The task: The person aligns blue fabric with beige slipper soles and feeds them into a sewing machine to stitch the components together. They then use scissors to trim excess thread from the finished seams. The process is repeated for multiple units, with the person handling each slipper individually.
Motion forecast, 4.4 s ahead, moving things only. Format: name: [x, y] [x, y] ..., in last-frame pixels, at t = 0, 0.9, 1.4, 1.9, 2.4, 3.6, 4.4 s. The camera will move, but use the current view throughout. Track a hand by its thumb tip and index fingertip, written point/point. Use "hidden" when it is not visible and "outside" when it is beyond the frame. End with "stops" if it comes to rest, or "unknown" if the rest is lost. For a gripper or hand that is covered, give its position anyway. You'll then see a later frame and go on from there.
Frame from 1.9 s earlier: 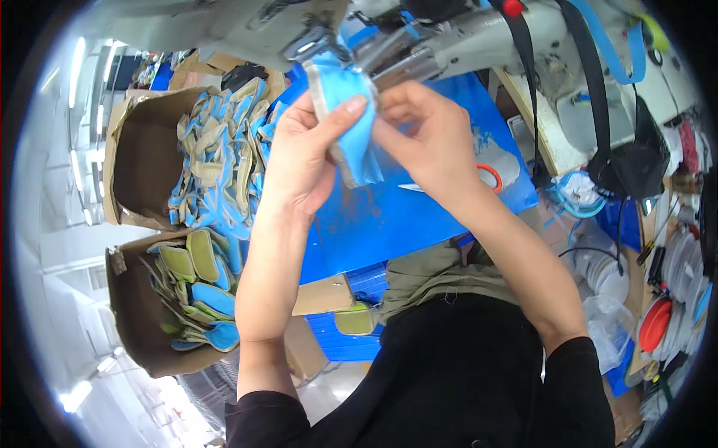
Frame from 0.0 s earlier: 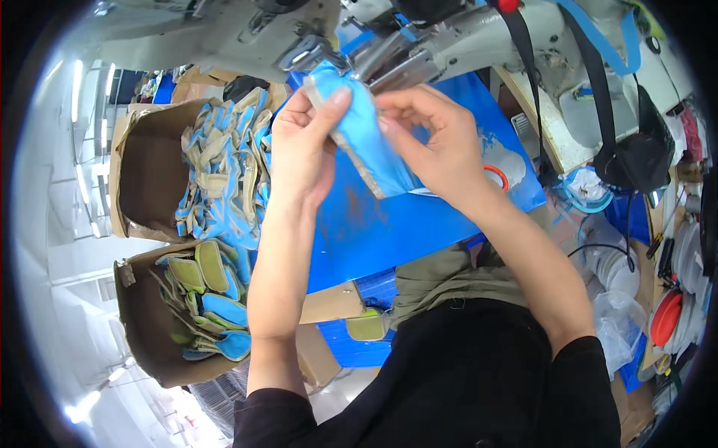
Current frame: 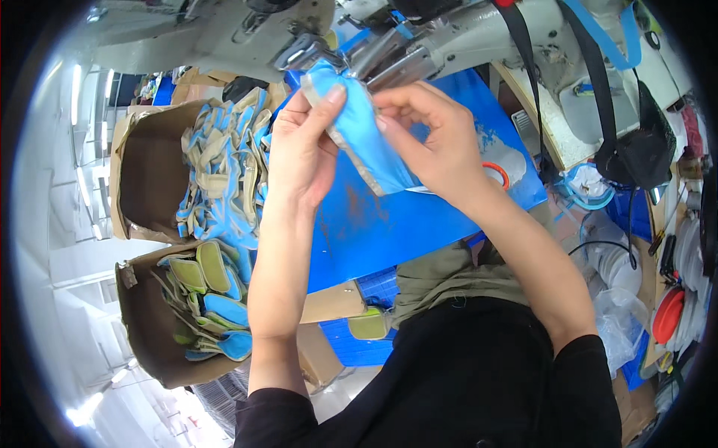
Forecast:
blue and beige fabric piece with green mesh panel: [357, 130] [360, 125] [375, 150] [368, 153] [379, 153] [376, 139] [376, 142]
left hand: [337, 94]/[338, 83] [366, 101]/[351, 78] [375, 86]/[350, 65] [346, 98]/[334, 74] [374, 96]/[341, 69] [381, 105]/[343, 79] [381, 104]/[349, 80]
right hand: [381, 123]/[379, 106] [383, 140]/[380, 112] [389, 141]/[381, 108] [372, 143]/[365, 98] [382, 138]/[372, 99] [384, 132]/[378, 109] [387, 133]/[373, 108]

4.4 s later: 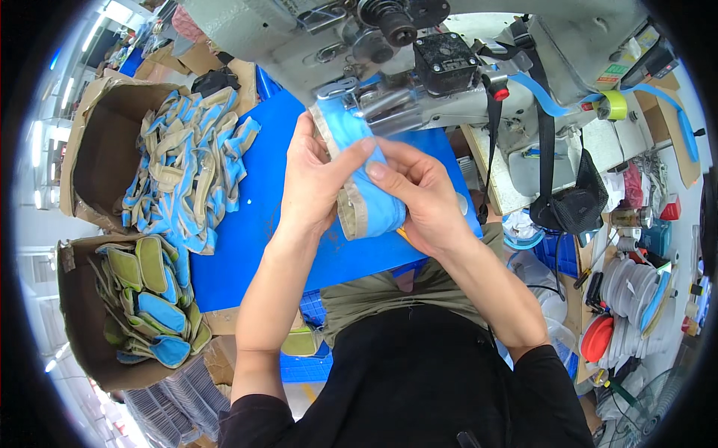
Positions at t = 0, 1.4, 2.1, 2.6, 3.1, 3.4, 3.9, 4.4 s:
blue and beige fabric piece with green mesh panel: [359, 174] [347, 117] [295, 198] [298, 203] [321, 227] [347, 246] [367, 250] [393, 325]
scissors with red and yellow handles: [404, 231] [404, 231] [404, 231] [410, 233] [415, 228] [413, 199] [414, 187] [414, 187]
left hand: [372, 143]/[345, 113] [351, 105]/[357, 105] [281, 211]/[282, 217] [300, 214]/[300, 219] [352, 251]/[346, 237] [342, 199]/[342, 180] [338, 227]/[344, 215] [360, 313]/[380, 307]

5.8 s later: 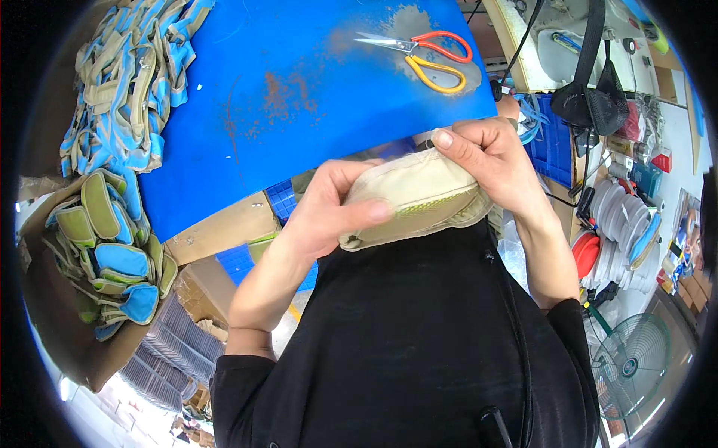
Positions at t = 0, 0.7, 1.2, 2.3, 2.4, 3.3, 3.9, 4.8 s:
blue and beige fabric piece with green mesh panel: [413, 202] [423, 154] [456, 152] [323, 117] [325, 116] outside outside outside
scissors with red and yellow handles: [413, 50] [413, 50] [413, 50] [413, 50] [413, 50] [413, 50] [412, 49] [536, 49]
left hand: [390, 207]/[407, 185] [374, 158]/[375, 144] [379, 126]/[411, 119] [222, 143]/[241, 103] [220, 147]/[238, 106] [607, 290]/[633, 268] [571, 432]/[584, 415] outside
right hand: [434, 136]/[459, 175] [480, 88]/[462, 106] [489, 94]/[466, 96] [457, 164]/[453, 100] [460, 165]/[459, 98] [451, 141]/[452, 108] [449, 86]/[449, 53] [547, 104]/[501, 17]

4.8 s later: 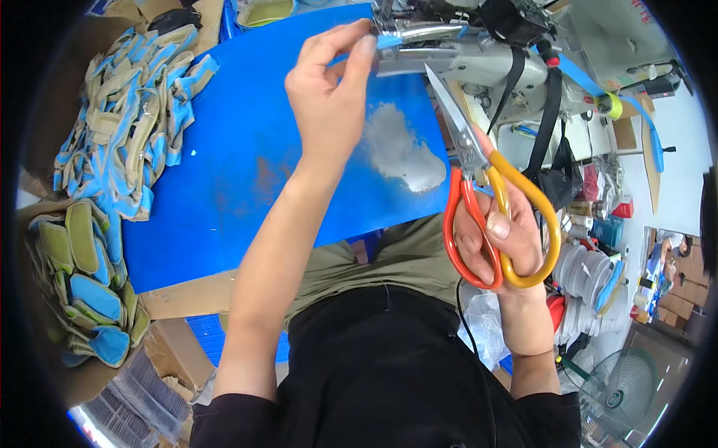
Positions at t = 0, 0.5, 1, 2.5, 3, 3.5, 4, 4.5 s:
scissors with red and yellow handles: [485, 174] [382, 186] stops
left hand: [368, 44]/[363, 25] [347, 60]/[343, 42] [332, 123]/[330, 106] [299, 139]/[304, 128] [336, 81]/[344, 64] [379, 67]/[373, 61] [405, 77]/[392, 72] [411, 73]/[389, 66]
right hand: [488, 220]/[462, 136] [397, 215]/[397, 184] unknown

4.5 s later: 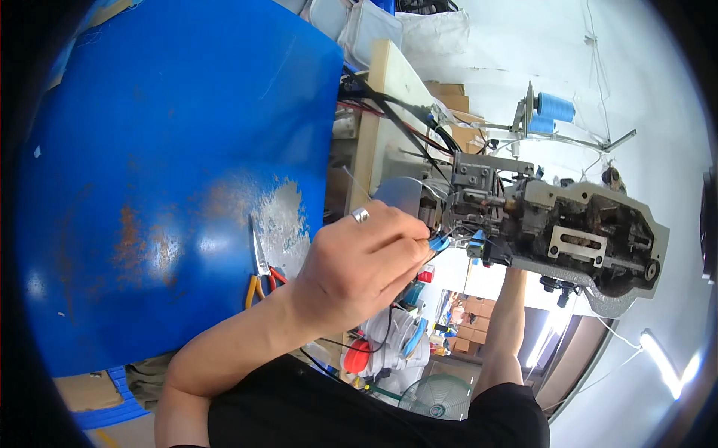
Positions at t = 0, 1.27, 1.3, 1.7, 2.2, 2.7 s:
left hand: [417, 251]/[420, 252] [420, 271]/[425, 259] [419, 272]/[425, 260] [417, 258]/[420, 256] [399, 233]/[401, 234] [392, 222]/[394, 223]
right hand: [539, 228]/[537, 219] [535, 237]/[532, 228] [534, 237]/[532, 228] [566, 214]/[562, 205] [527, 225]/[526, 215] [521, 228]/[517, 213]

